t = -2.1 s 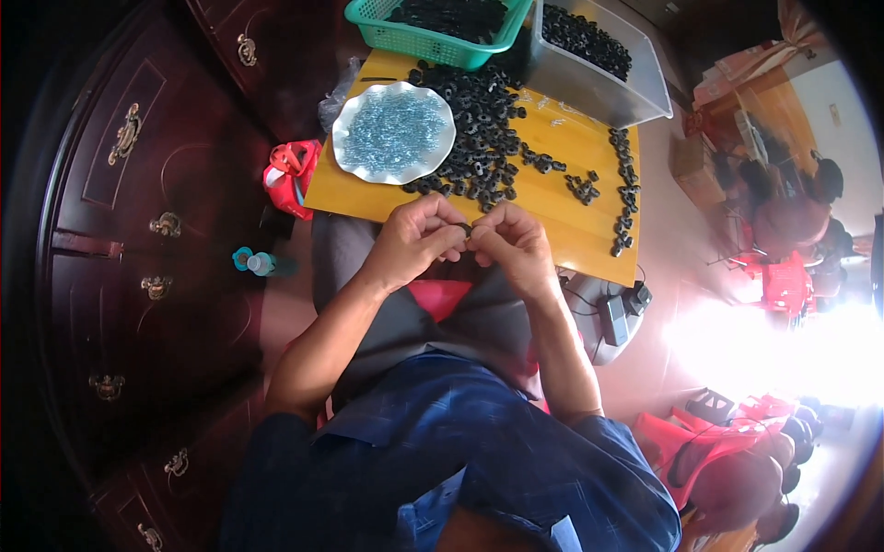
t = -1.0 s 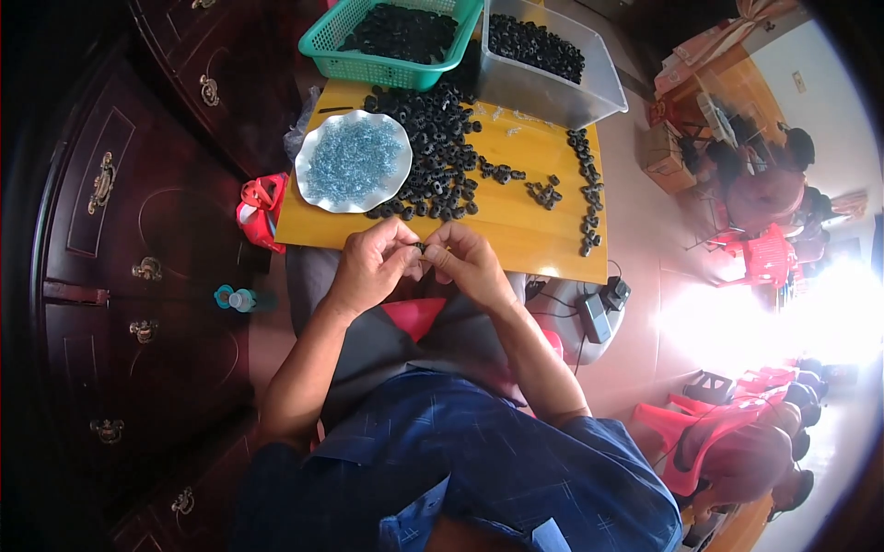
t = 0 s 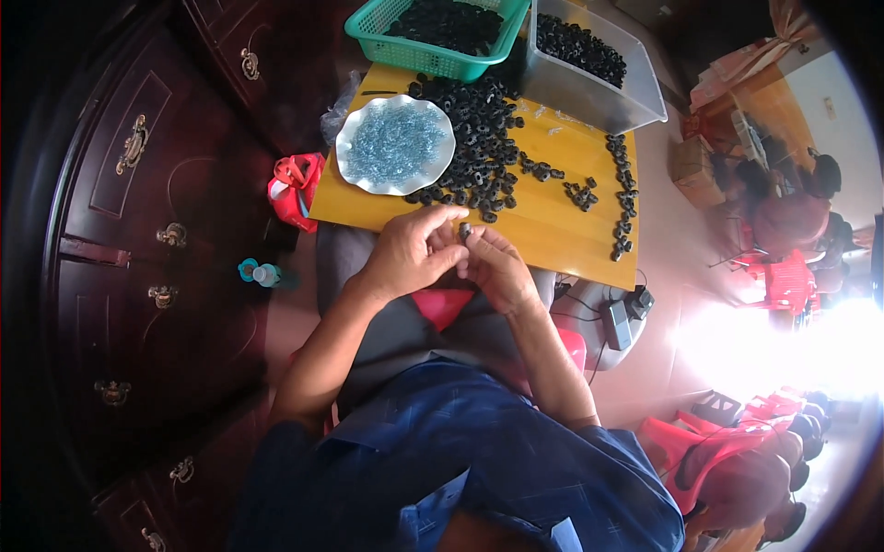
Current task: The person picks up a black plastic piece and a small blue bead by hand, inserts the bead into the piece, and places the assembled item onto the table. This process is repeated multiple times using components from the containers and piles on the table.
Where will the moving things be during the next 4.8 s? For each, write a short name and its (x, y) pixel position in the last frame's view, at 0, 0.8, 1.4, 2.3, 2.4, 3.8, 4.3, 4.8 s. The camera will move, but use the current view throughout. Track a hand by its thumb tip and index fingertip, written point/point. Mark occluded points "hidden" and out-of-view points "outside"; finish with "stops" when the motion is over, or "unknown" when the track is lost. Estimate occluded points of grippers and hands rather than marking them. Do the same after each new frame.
left hand: (462, 253)/(463, 217) (459, 248)/(463, 221) (465, 254)/(467, 224) (458, 251)/(460, 233) (459, 250)/(459, 234) (460, 254)/(462, 226) (463, 250)/(465, 229) (463, 249)/(469, 214)

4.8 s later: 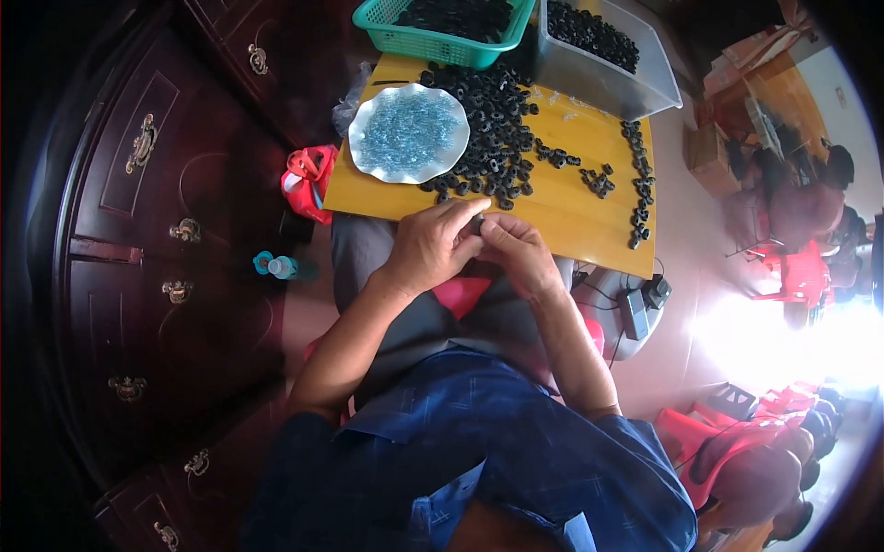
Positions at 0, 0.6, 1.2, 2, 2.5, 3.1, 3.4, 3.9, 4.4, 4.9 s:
left hand: (480, 238)/(486, 202) (472, 213)/(470, 209) (485, 240)/(481, 238) (477, 240)/(476, 235) (480, 240)/(477, 238) stops
right hand: (490, 218)/(472, 228) (529, 103)/(525, 96) (580, 170)/(580, 160) (569, 117)/(569, 110) (585, 136)/(588, 132) (543, 214)/(549, 211) (495, 236)/(496, 229) (596, 193)/(599, 185) (591, 197)/(599, 195) (581, 202)/(577, 212)

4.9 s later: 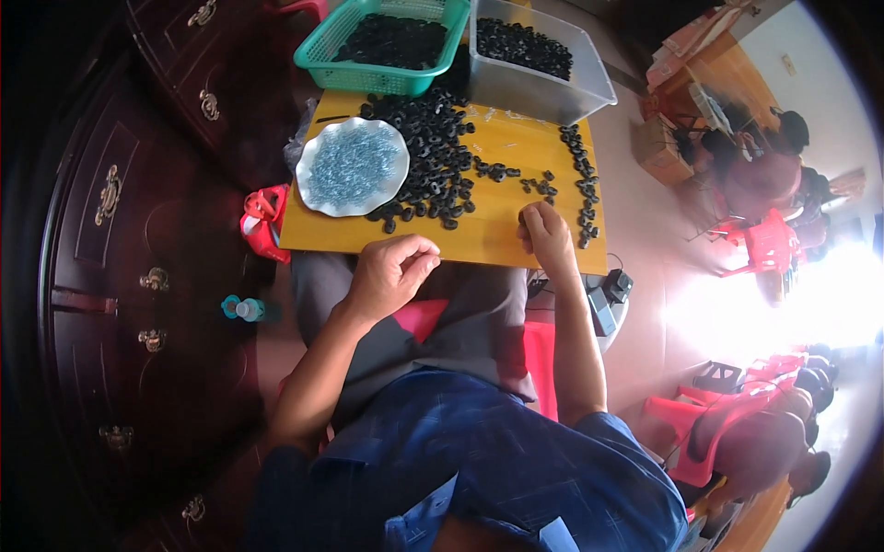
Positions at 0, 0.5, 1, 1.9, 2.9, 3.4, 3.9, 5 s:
black plastic piece: (522, 218) (447, 244) (441, 246) (442, 249) (436, 251) (428, 248) stops
left hand: (434, 256)/(432, 254) (431, 250)/(431, 247) (429, 248)/(426, 245) (425, 244)/(423, 238) (434, 256)/(438, 237) (425, 252)/(430, 243) (422, 247)/(427, 235) (423, 244)/(423, 235)
right hand: (526, 211)/(525, 221) (460, 232)/(443, 240) (453, 236)/(437, 234) (444, 256)/(440, 246) (439, 259)/(432, 250) (498, 210)/(498, 201) (529, 189)/(534, 188) (451, 244)/(445, 238)

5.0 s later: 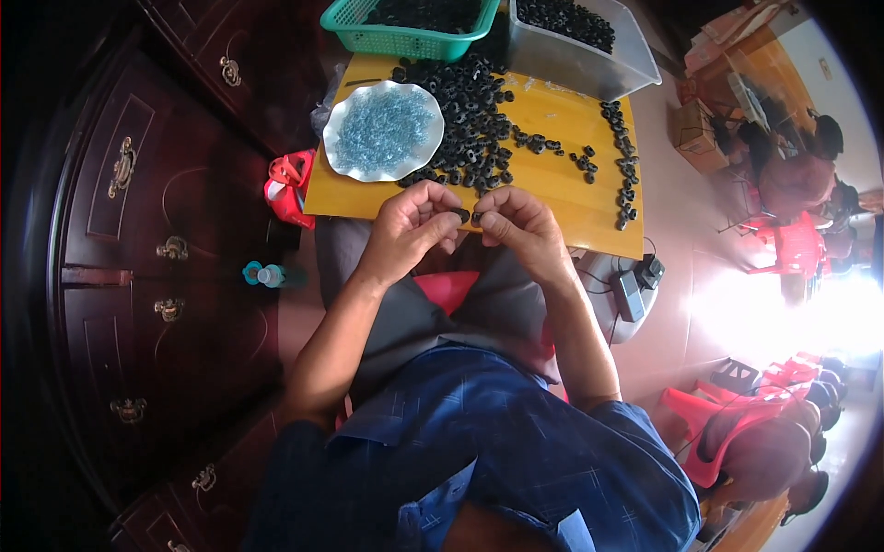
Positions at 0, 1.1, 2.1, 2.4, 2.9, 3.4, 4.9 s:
black plastic piece: (461, 215) (458, 210) (461, 215) (463, 218) (462, 221) (461, 217) (479, 223)
left hand: (456, 215)/(456, 206) (453, 212)/(452, 205) (456, 216)/(456, 207) (458, 217)/(457, 210) (458, 220)/(457, 217) (462, 222)/(466, 200) (492, 236)/(497, 206)
right hand: (486, 216)/(480, 209) (479, 217)/(468, 210) (481, 213)/(476, 211) (476, 218)/(477, 216) (469, 224)/(473, 224) (471, 219)/(464, 216) (490, 216)/(470, 216)

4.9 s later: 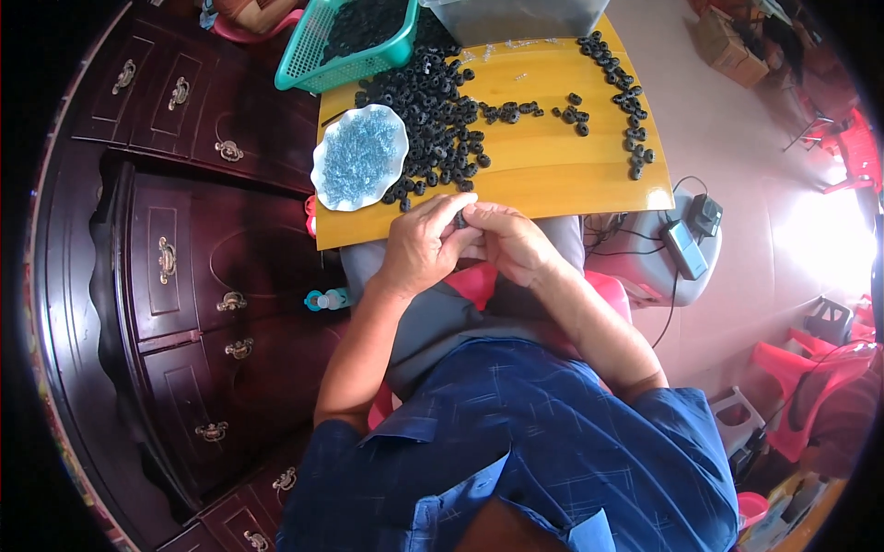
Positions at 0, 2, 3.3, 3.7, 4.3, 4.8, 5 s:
black plastic piece: hidden (514, 112) (497, 182) (487, 189) (482, 188) (472, 189) (465, 196)
left hand: (476, 229)/(471, 198) (516, 125)/(513, 111) (506, 149)/(505, 150) (514, 77)/(509, 66) (494, 87)/(490, 87) (461, 187)/(461, 181) (458, 198)/(456, 190)
right hand: (472, 209)/(452, 214) (474, 201)/(463, 205) (509, 182)/(493, 183) (500, 189)/(487, 189) (493, 189)/(482, 189) (483, 190)/(468, 185) (472, 198)/(459, 192)

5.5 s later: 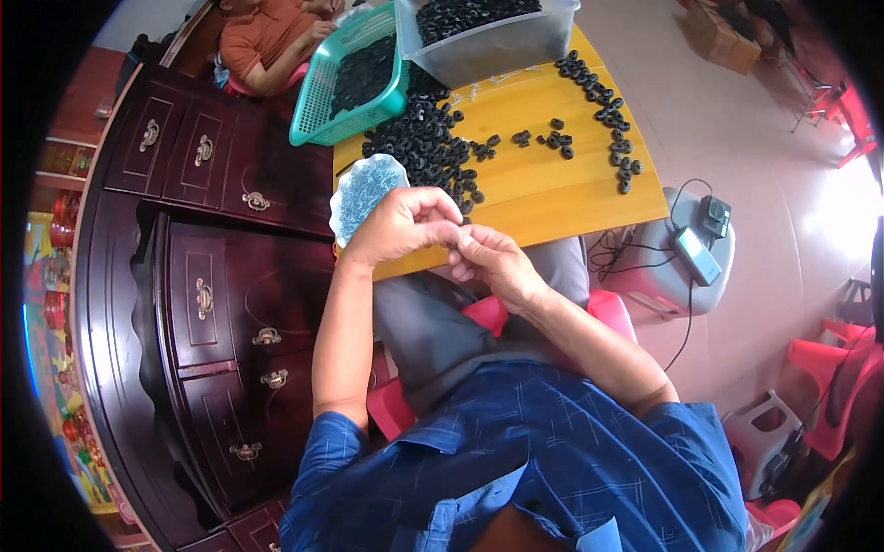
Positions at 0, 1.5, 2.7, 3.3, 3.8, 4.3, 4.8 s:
left hand: (456, 225)/(455, 220) (453, 189)/(452, 189) (442, 249)/(443, 247) (437, 249)/(441, 247) (428, 256)/(433, 248) (431, 250)/(436, 245) (444, 245)/(447, 244)

